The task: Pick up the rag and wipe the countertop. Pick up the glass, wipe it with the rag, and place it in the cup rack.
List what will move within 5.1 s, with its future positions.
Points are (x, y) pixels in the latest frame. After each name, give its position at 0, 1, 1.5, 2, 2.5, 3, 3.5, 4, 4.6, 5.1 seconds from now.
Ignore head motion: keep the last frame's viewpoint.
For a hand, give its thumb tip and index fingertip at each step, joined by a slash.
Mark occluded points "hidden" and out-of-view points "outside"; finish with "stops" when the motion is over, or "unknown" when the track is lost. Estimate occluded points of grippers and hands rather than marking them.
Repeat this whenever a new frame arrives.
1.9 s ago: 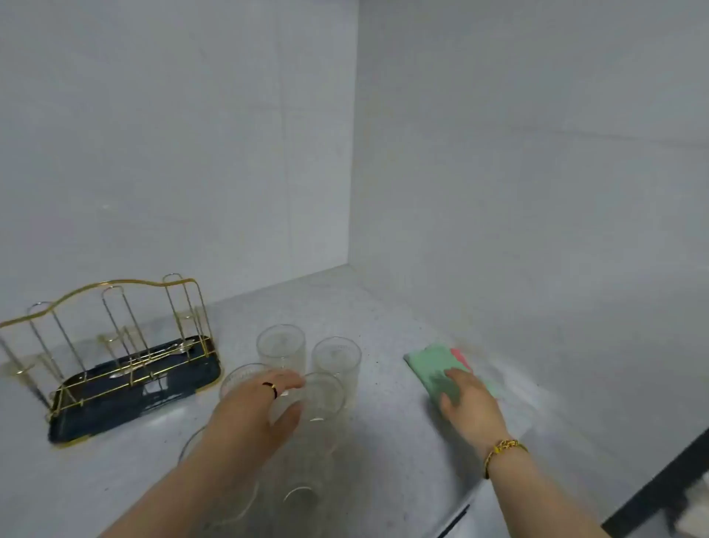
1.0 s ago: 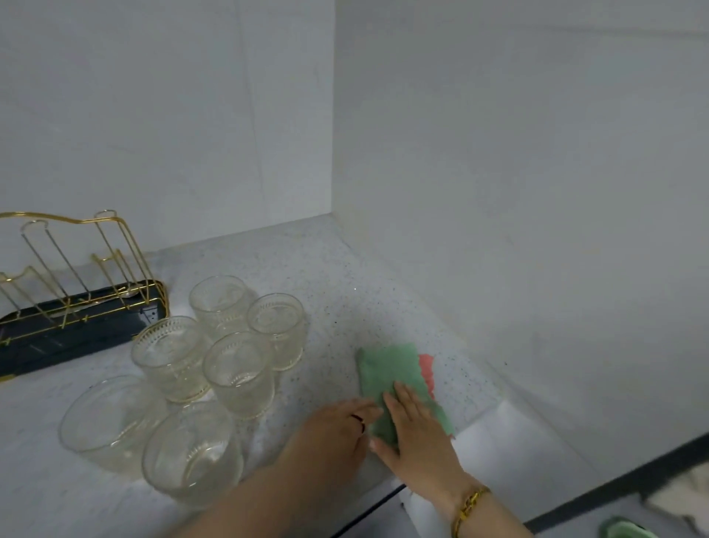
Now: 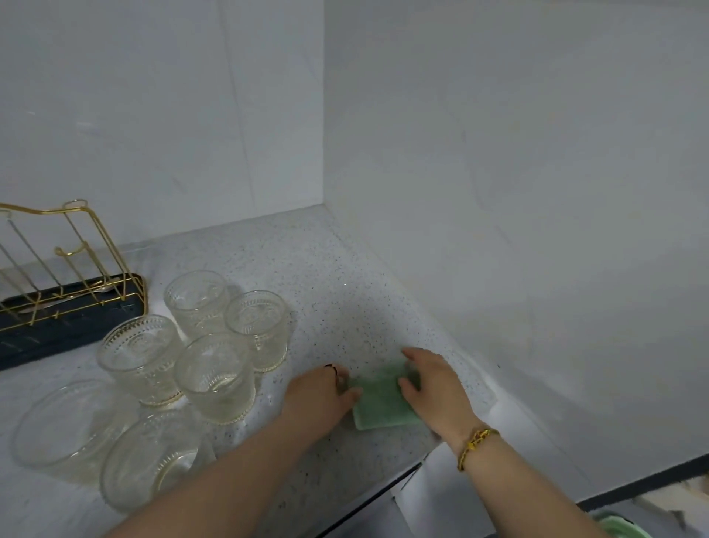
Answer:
green and pink rag: (383, 397) (381, 367) (318, 426) (299, 465) (281, 488) outside outside outside outside outside
clear embossed glass: (155, 460) (155, 460) (155, 460) (174, 466) (109, 504) outside outside outside outside outside
left hand: (361, 378)/(352, 364) (237, 377)/(246, 375) (70, 513)/(41, 486) (195, 513)/(150, 436) outside/(119, 462) outside outside outside outside outside
right hand: (400, 370)/(397, 340) (389, 349)/(376, 353) (322, 398)/(309, 390) (307, 434)/(295, 415) (296, 443)/(277, 437) (18, 221)/outside outside outside outside outside

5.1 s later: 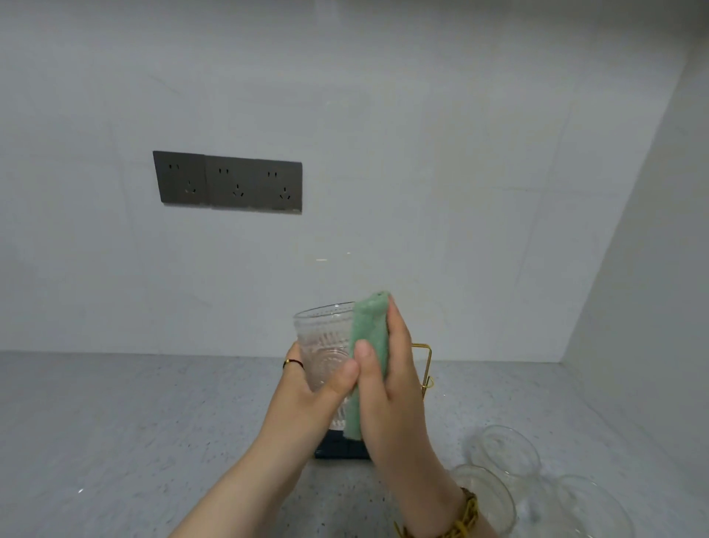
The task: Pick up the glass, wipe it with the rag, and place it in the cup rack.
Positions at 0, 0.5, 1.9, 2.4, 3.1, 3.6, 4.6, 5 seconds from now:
green and pink rag: (367, 344) (382, 340) (392, 383) (377, 399) (374, 400) (380, 410) (369, 439) (334, 446)
clear embossed glass: (330, 361) (335, 367) (354, 372) (336, 379) (336, 396) (338, 413) (345, 436) (339, 438)
left hand: (362, 350)/(347, 326) (331, 343)/(351, 332) (352, 356)/(334, 337) (349, 365)/(356, 351) (345, 386)/(315, 363) (360, 420)/(343, 374) (336, 532)/(324, 422) (358, 507)/(356, 385)
right hand: (355, 337)/(374, 288) (374, 315)/(394, 280) (381, 350)/(385, 308) (375, 358)/(367, 332) (367, 371)/(360, 337) (373, 370)/(368, 352) (341, 472)/(322, 438) (322, 471)/(306, 447)

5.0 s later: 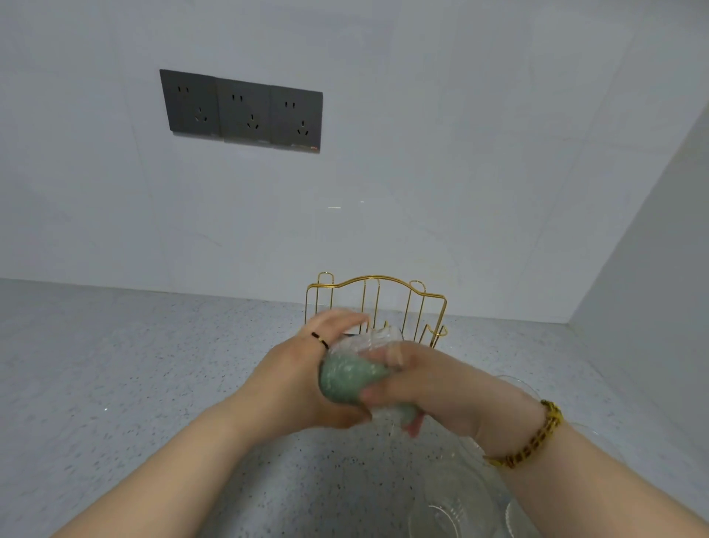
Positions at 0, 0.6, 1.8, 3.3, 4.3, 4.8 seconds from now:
green and pink rag: (357, 379) (355, 381) (350, 384) (352, 399) (380, 373) (381, 380)
clear embossed glass: (363, 372) (363, 369) (356, 376) (356, 389) (305, 338) (346, 353)
left hand: (380, 434)/(382, 322) (368, 350)/(361, 343) (349, 342)/(361, 360) (361, 435)/(362, 335) (331, 359)/(301, 328) (397, 396)/(359, 329)
right hand: (346, 401)/(328, 379) (347, 410)/(322, 369) (339, 416)/(318, 376) (338, 428)/(325, 402) (396, 353)/(369, 347) unknown

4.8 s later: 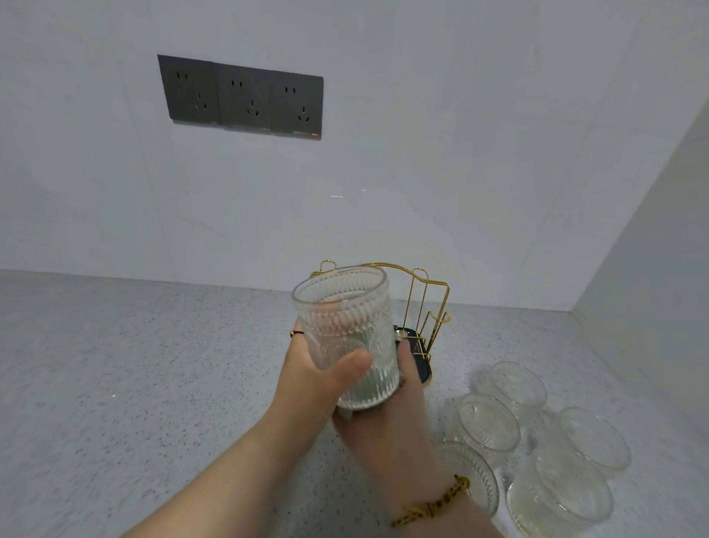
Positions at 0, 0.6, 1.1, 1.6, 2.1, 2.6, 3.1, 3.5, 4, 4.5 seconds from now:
green and pink rag: (384, 363) (386, 371) (381, 319) (369, 354) (370, 354) (372, 358) (367, 354) (370, 345) (366, 354) (360, 369)
clear embossed glass: (349, 336) (332, 354) (343, 374) (338, 371) (327, 373) (328, 362) (327, 358) (323, 364) (318, 380) (332, 355)
left hand: (400, 376)/(362, 313) (377, 415)/(336, 325) (361, 421)/(342, 331) (357, 416)/(341, 326) (332, 436)/(321, 315) (335, 410)/(321, 323) (313, 338)/(320, 328) (289, 369)/(332, 364) (301, 350)/(331, 364) (336, 355)/(309, 304)

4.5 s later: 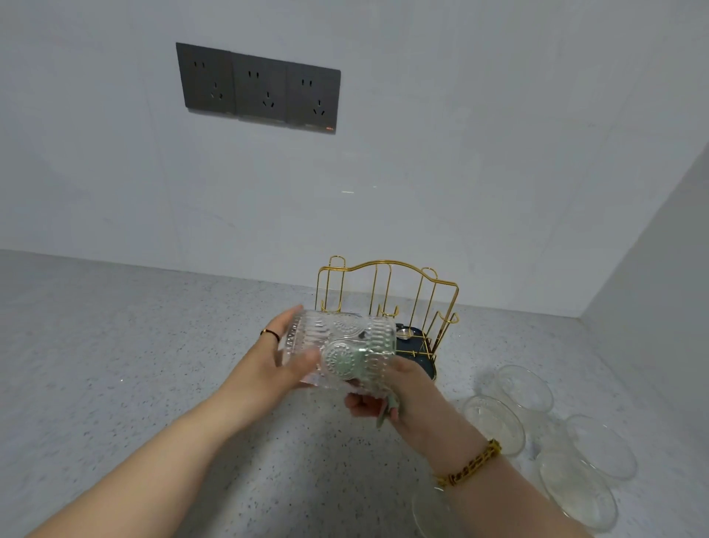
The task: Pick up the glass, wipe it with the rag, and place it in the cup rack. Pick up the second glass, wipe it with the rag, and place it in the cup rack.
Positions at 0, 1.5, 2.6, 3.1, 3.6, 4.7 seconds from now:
green and pink rag: (368, 366) hidden hidden (551, 410) (582, 499) (496, 445)
clear embossed glass: (340, 352) hidden hidden (430, 277) stops
clear embossed glass: (439, 508) (439, 508) (439, 508) (439, 508) (443, 490) (389, 417)

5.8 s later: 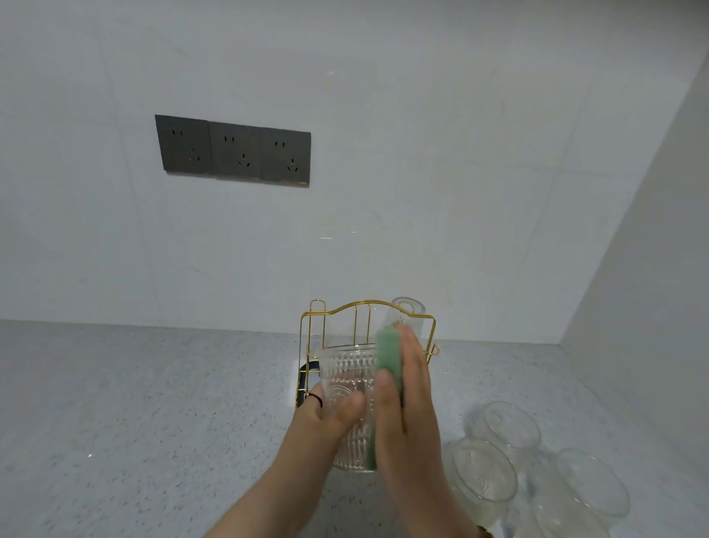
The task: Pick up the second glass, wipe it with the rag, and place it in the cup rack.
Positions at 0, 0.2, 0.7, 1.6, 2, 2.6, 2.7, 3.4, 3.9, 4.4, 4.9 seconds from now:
green and pink rag: (387, 361) (405, 370) (398, 361) (422, 363) (404, 354) (418, 358) (413, 354) (396, 357) (404, 363) (403, 362) (396, 372)
clear embossed glass: (351, 406) (366, 403) (356, 397) (377, 381) (362, 382) (374, 378) (370, 380) (359, 392) (362, 390) (361, 397) (360, 409)
left hand: (379, 400)/(369, 378) (358, 354)/(369, 380) (373, 383)/(370, 366) (358, 366)/(388, 375) (397, 394)/(372, 372) (376, 395)/(361, 362) (383, 393)/(368, 364) (379, 372)/(367, 376) (347, 354)/(349, 354) (372, 392)/(394, 382) (380, 450)/(350, 367)
right hand: (383, 374)/(380, 316) (403, 361)/(372, 345) (379, 363)/(377, 317) (408, 345)/(387, 323) (391, 361)/(390, 315) (400, 353)/(401, 323) (393, 356)/(397, 319) (381, 360)/(382, 312) (386, 352)/(380, 331) (390, 352)/(375, 336) (384, 372)/(384, 369)

